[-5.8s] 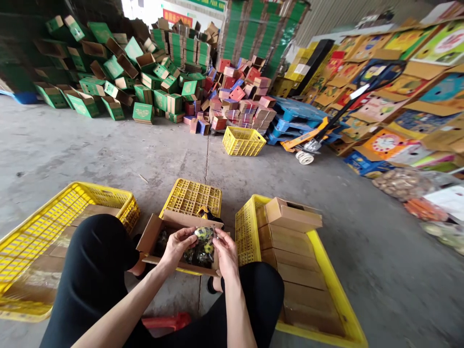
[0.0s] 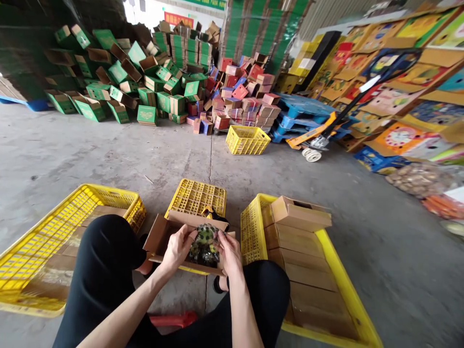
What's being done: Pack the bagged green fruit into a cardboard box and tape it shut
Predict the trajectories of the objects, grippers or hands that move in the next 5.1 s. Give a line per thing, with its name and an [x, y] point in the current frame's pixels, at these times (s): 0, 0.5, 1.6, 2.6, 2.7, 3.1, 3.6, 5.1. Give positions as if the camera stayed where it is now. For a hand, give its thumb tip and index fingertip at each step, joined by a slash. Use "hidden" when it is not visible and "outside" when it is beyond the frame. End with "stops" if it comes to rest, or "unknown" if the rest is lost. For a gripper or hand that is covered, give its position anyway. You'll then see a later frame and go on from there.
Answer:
left hand: [197, 231]/[194, 235] [193, 225]/[190, 228] [196, 229]/[200, 228] [198, 226]/[194, 235] [198, 226]/[195, 235] [202, 233]/[205, 232] [199, 228]/[200, 232] [195, 224]/[194, 230]
right hand: [219, 232]/[216, 233] [212, 238]/[210, 227] [220, 230]/[213, 235] [219, 234]/[220, 235] [220, 234]/[221, 234] [222, 233]/[223, 234] [214, 236]/[214, 225] [214, 232]/[210, 234]

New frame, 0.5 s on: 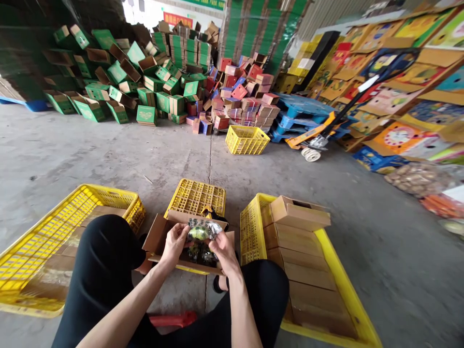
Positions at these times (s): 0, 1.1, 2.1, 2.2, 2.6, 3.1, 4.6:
green fruit in clear patterned bag: [202, 231] [205, 231] [205, 239] [206, 239] [208, 239] [205, 237] [202, 233]
left hand: [192, 225]/[189, 228] [195, 229]/[199, 227] [197, 225]/[194, 235] [197, 225]/[194, 234] [201, 233]/[205, 231] [198, 227]/[199, 232] [195, 224]/[194, 230]
right hand: [211, 238]/[209, 227] [219, 230]/[212, 234] [219, 233]/[219, 234] [220, 233]/[220, 234] [221, 232]/[222, 234] [213, 235]/[214, 225] [214, 232]/[209, 233]

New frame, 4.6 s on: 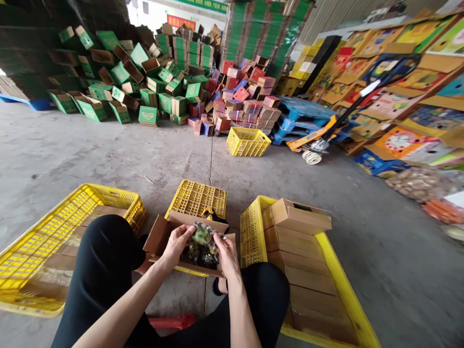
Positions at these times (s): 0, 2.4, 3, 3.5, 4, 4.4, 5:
left hand: [196, 225]/[194, 232] [199, 242]/[200, 218] [195, 225]/[192, 229] [194, 224]/[192, 229] [198, 229]/[196, 223] [196, 227]/[194, 225] [202, 230]/[200, 234]

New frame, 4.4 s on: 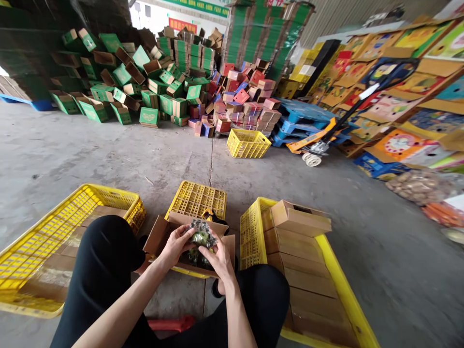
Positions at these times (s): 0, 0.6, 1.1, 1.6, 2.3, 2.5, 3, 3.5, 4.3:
left hand: [195, 228]/[194, 226] [202, 231]/[199, 235] [201, 235]/[203, 235] [195, 226]/[193, 234] [202, 238]/[201, 222] [204, 234]/[203, 227] [197, 226]/[192, 230] [195, 224]/[193, 227] [195, 225]/[198, 227]
right hand: [203, 244]/[207, 228] [215, 234]/[213, 248] [217, 232]/[214, 238] [215, 234]/[213, 226] [219, 233]/[213, 240] [215, 235]/[210, 239] [211, 239]/[209, 228] [213, 236]/[208, 235] [206, 241]/[206, 229]

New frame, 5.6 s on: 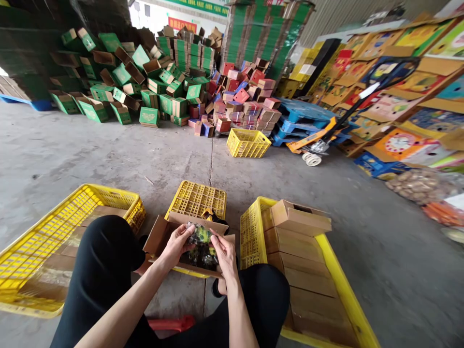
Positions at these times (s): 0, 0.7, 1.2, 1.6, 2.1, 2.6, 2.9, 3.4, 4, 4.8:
green fruit in clear patterned bag: [201, 235] [209, 236] [205, 231] [203, 232] [205, 236] [206, 236] [205, 237] [206, 232] [207, 235] [210, 236]
left hand: [196, 226]/[195, 227] [203, 239]/[204, 226] [198, 229]/[195, 235] [197, 227]/[194, 235] [199, 230]/[194, 214] [199, 228]/[201, 231] [198, 228]/[199, 230] [209, 243]/[209, 230] [209, 244]/[208, 235] [206, 242]/[204, 230]
right hand: [212, 236]/[209, 229] [223, 231]/[214, 239] [218, 232]/[212, 233] [208, 242]/[210, 227] [213, 234]/[209, 235] [214, 233]/[205, 236] [210, 237]/[209, 230] [215, 235]/[213, 235] [217, 234]/[216, 229] [219, 235]/[221, 223]

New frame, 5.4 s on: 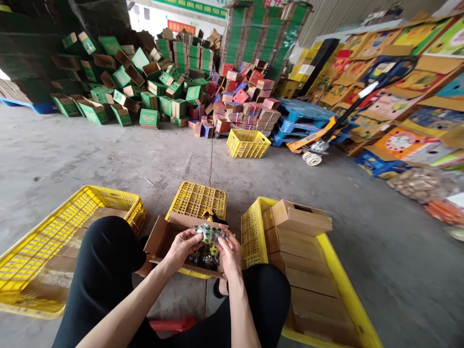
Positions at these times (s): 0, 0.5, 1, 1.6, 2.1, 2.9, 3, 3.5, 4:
left hand: [201, 235]/[199, 234] [197, 230]/[194, 233] [198, 237]/[196, 224] [202, 234]/[198, 226] [201, 235]/[201, 230] [199, 235]/[197, 222] [198, 233]/[196, 223] [198, 236]/[191, 216] [197, 237]/[194, 222]
right hand: [218, 236]/[220, 226] [223, 234]/[222, 226] [218, 236]/[219, 234] [216, 238]/[218, 224] [208, 243]/[212, 227] [213, 238]/[218, 222] [213, 239]/[217, 223] [221, 233]/[217, 225] [214, 238]/[215, 226]

